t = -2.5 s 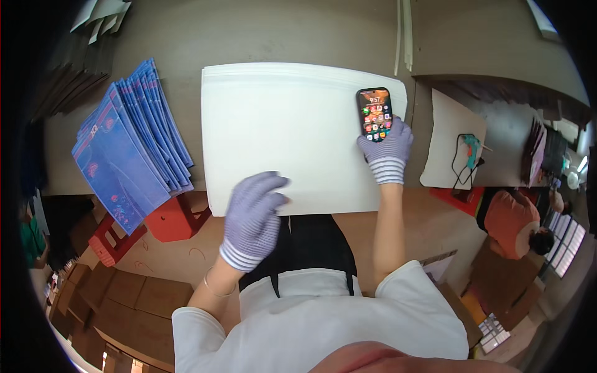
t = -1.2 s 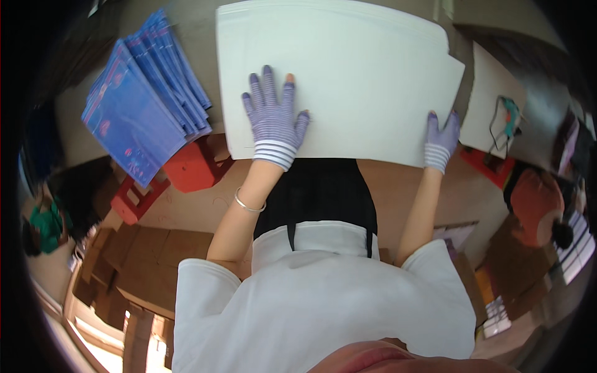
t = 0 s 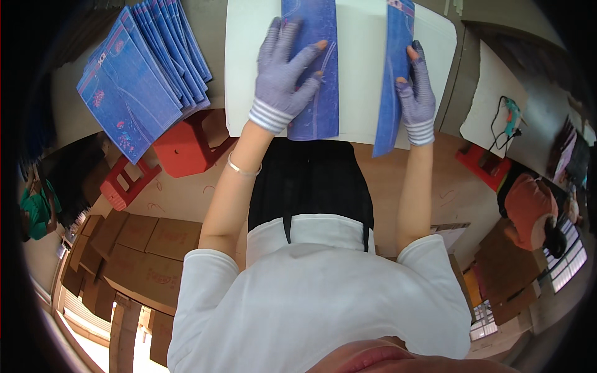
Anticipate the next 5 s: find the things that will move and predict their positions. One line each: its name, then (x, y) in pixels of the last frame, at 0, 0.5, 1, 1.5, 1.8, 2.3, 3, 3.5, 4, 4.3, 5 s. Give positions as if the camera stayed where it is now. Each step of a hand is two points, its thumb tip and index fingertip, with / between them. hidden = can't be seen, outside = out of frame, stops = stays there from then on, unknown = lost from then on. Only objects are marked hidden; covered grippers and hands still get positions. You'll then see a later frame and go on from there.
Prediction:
jeans-print paper sheet with white back: (350, 65) (344, 61) (343, 64) (342, 65) (341, 66) (339, 63) (344, 66) (188, 75) (120, 90) stops
jeans-print paper sheet with white back: hidden hidden hidden hidden hidden hidden hidden (337, 58) (347, 69) stops
left hand: (318, 71)/(324, 44) (324, 64)/(334, 41) (326, 66)/(337, 42) (327, 72)/(335, 44) (328, 71)/(337, 43) (327, 71)/(340, 41) (283, 159)/(294, 151) (190, 133)/(184, 126) (247, 111)/(240, 87) (284, 102)/(273, 71) (310, 85)/(303, 60)
right hand: (396, 77)/(410, 50) (363, 60)/(375, 35) (360, 62)/(368, 36) (359, 62)/(366, 36) (357, 61)/(365, 35) (343, 102)/(338, 75) (383, 159)/(380, 142) (385, 126)/(384, 107) (433, 103)/(454, 101) (455, 129)/(466, 121) (396, 98)/(404, 75)

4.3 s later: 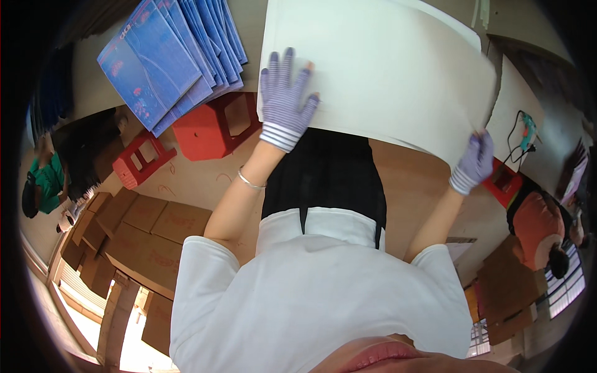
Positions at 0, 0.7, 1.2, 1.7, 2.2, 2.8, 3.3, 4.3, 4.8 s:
jeans-print paper sheet with white back: (378, 73) (377, 71) (373, 67) (367, 65) (363, 65) (361, 64) (358, 64) (157, 68) (153, 66)
jeans-print paper sheet with white back: hidden hidden hidden hidden hidden hidden hidden (368, 63) (374, 75)
left hand: (314, 93)/(307, 62) (344, 78)/(338, 54) (360, 80)/(365, 55) unknown
right hand: (474, 135)/(485, 129) (424, 99)/(431, 79) (378, 85)/(403, 52) (375, 81)/(396, 50) (372, 79)/(387, 49) (366, 79)/(384, 48) (364, 101)/(369, 69) (451, 110)/(461, 97) (463, 118)/(475, 111)

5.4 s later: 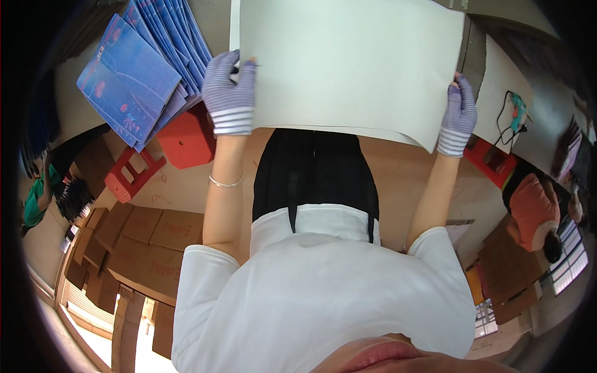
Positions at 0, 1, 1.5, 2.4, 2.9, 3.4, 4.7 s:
jeans-print paper sheet with white back: (353, 61) (345, 59) (344, 58) (345, 61) (214, 61) (120, 92) (120, 92)
jeans-print paper sheet with white back: hidden hidden hidden hidden (345, 49) (350, 61) (350, 57)
left hand: (253, 61)/(243, 52) (332, 72)/(336, 42) (331, 73)/(336, 40) (296, 165)/(304, 152) (208, 107)/(206, 100) (207, 94)/(189, 75) (335, 65)/(342, 33)
right hand: (451, 85)/(452, 74) (360, 65)/(371, 37) (357, 65)/(370, 36) (368, 169)/(363, 160) (370, 105)/(369, 80) (437, 90)/(458, 86) (373, 58)/(402, 34)

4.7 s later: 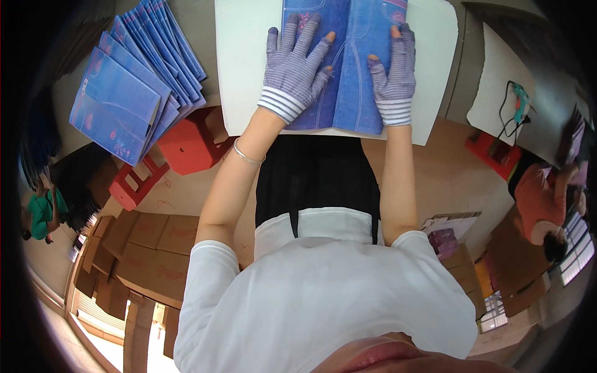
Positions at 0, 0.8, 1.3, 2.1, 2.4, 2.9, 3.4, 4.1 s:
jeans-print paper sheet with white back: (343, 56) (336, 57) (334, 59) (337, 57) (266, 45) (122, 99) stops
jeans-print paper sheet with white back: hidden hidden hidden hidden (360, 46) (344, 50) (352, 64) (343, 60)
left hand: (329, 65)/(333, 32) (324, 66)/(329, 33) (329, 46)/(330, 8) (270, 83)/(259, 67) (239, 91)/(236, 83) (126, 125)/(108, 121) (251, 77)/(219, 54) (315, 63)/(321, 32)
right hand: (367, 56)/(395, 29) (357, 51)/(379, 24) (353, 34)/(372, 5) (416, 95)/(410, 82) (362, 73)/(351, 62) (448, 83)/(461, 77) (465, 114)/(470, 105) (372, 58)/(399, 30)

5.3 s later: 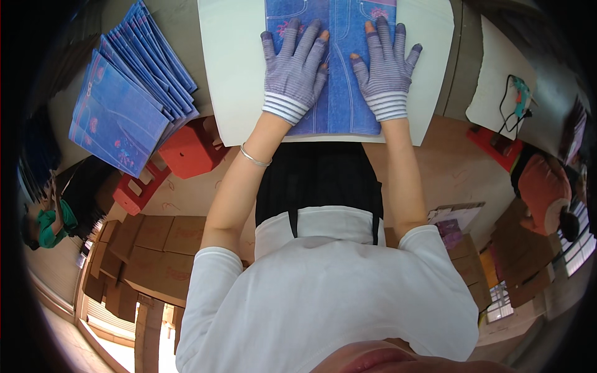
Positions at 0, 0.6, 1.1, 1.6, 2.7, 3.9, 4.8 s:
jeans-print paper sheet with white back: (330, 58) (328, 58) (335, 54) (156, 107) (111, 135) stops
stack of white-backed paper sheets: (325, 63) (325, 63) (325, 63) (325, 63) (325, 63) (328, 76) (350, 78)
left hand: (324, 64)/(328, 30) (327, 141)/(332, 107) (288, 97)/(276, 76) (165, 140)/(159, 131) (249, 70)/(228, 71) (273, 105)/(275, 95) (277, 113)/(262, 90)
right hand: (348, 54)/(368, 22) (330, 135)/(334, 101) (383, 106)/(396, 82) (329, 123)/(322, 88) outside (429, 32)/(443, 39) (427, 38)/(437, 29)

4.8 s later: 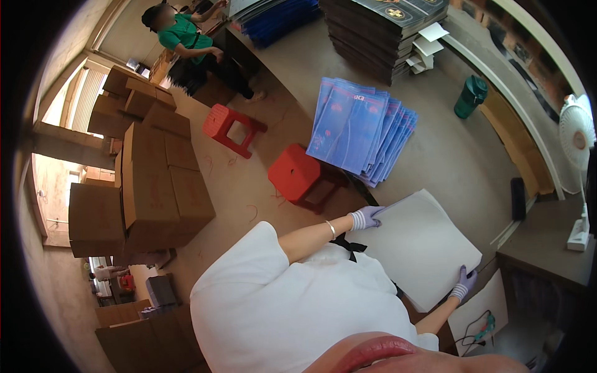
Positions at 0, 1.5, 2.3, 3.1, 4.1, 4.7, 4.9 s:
stack of white-backed paper sheets: (420, 249) (467, 237) (446, 226) (436, 227) stops
left hand: (381, 226)/(387, 210) (404, 180)/(401, 177) (409, 184)/(409, 175) (406, 199)/(415, 180) (416, 200)/(421, 187) (425, 227)/(438, 216) (423, 225)/(437, 214)
right hand: (463, 267)/(471, 267) (476, 310)/(486, 306) (456, 278)/(463, 278) (456, 268)/(470, 276) (464, 269)/(471, 264) (442, 235)/(461, 233) (442, 232)/(461, 229)

